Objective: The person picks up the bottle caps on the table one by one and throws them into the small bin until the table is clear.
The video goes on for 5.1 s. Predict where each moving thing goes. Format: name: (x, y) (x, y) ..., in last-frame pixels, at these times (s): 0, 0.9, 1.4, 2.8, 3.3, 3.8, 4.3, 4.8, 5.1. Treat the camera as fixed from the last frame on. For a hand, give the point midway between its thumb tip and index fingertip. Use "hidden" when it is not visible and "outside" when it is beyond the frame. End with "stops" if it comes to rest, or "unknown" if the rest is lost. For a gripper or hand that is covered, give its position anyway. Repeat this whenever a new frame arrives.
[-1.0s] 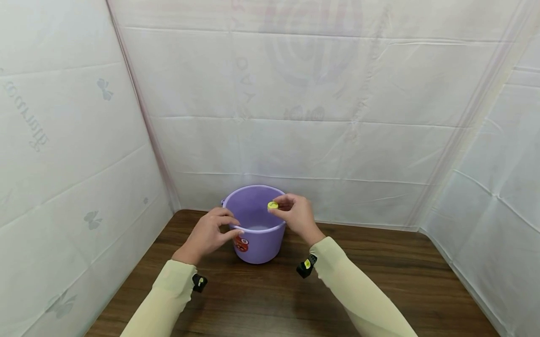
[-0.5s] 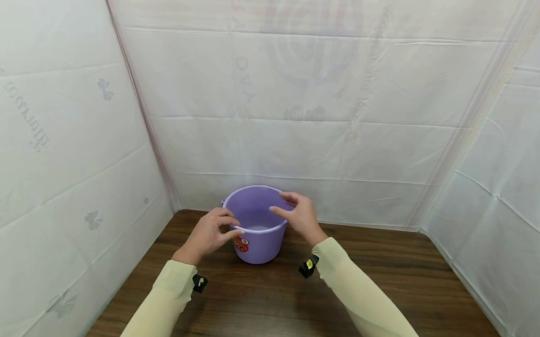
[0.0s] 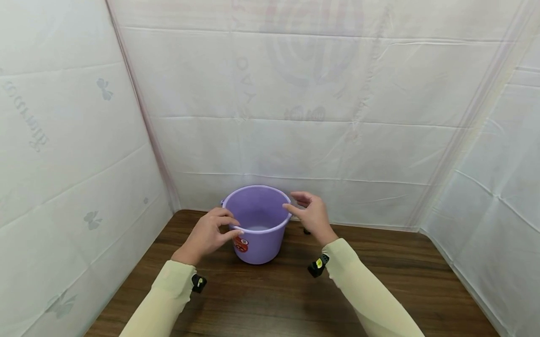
right hand: (280, 201) (301, 214) (302, 225) (301, 229) (300, 230) (301, 230) (301, 233) stops

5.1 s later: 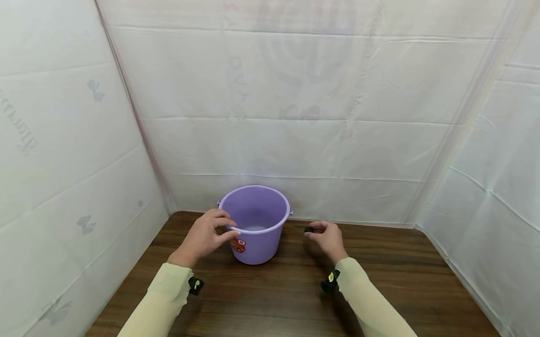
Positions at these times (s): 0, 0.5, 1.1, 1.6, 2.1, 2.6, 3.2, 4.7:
black bottle cap: (309, 229) (313, 225) (309, 221) (306, 218) (297, 211) (284, 207) (277, 203) hidden
right hand: (301, 231) (305, 227) (301, 223) (297, 218) (287, 213) (276, 209) (267, 206) (265, 202)

